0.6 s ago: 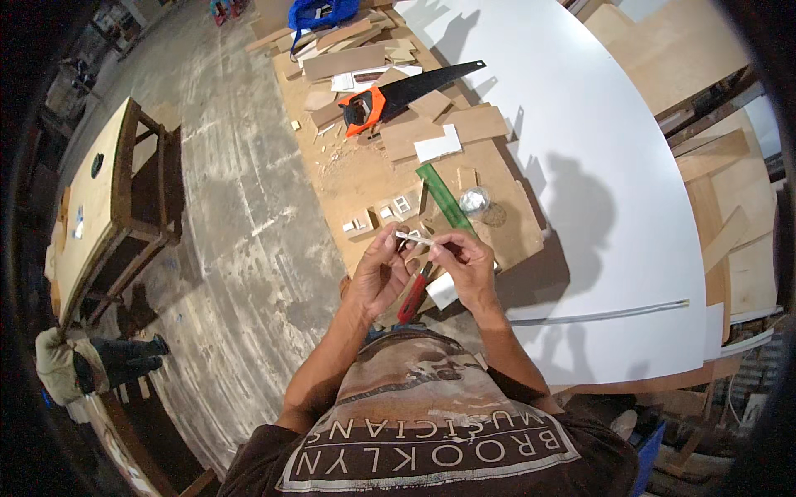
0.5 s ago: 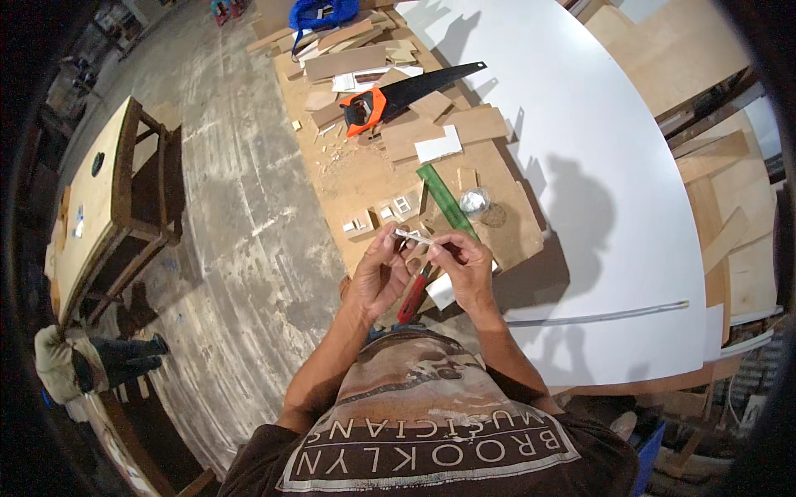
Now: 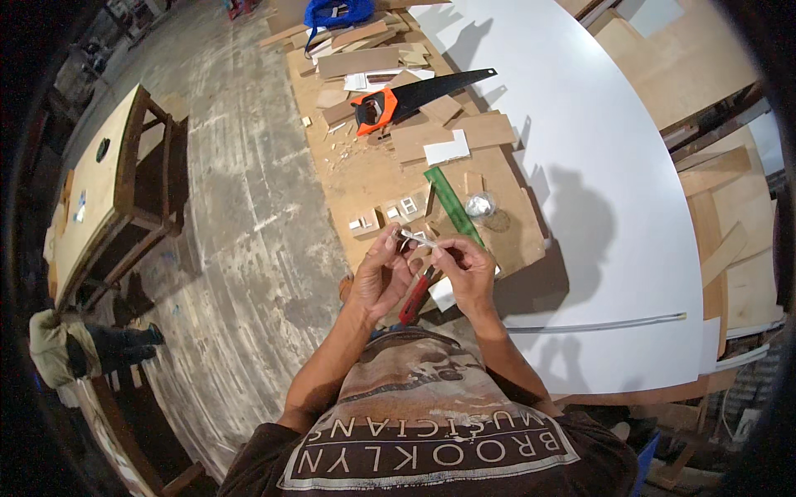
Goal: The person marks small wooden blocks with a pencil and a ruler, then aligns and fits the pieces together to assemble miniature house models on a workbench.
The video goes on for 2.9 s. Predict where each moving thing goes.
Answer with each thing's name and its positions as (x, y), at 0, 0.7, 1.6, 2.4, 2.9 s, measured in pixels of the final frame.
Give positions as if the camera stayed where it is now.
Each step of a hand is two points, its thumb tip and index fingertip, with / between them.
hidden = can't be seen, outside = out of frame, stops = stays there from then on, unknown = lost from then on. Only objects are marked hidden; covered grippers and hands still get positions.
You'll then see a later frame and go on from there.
small white model frame piece: (407, 234) (397, 234) (396, 228) (352, 227) (362, 226)
thin wooden glue stick: (427, 242) (414, 244) (411, 242) (479, 197) (480, 212)
left hand: (388, 242)/(397, 225) (385, 244)/(396, 228) (383, 237)/(398, 222) (359, 237)/(357, 232) (358, 230)/(358, 225)
right hand: (433, 252)/(433, 245) (430, 247)/(425, 246) (424, 245)/(419, 251) (480, 207)/(480, 205) (369, 227)/(369, 219)

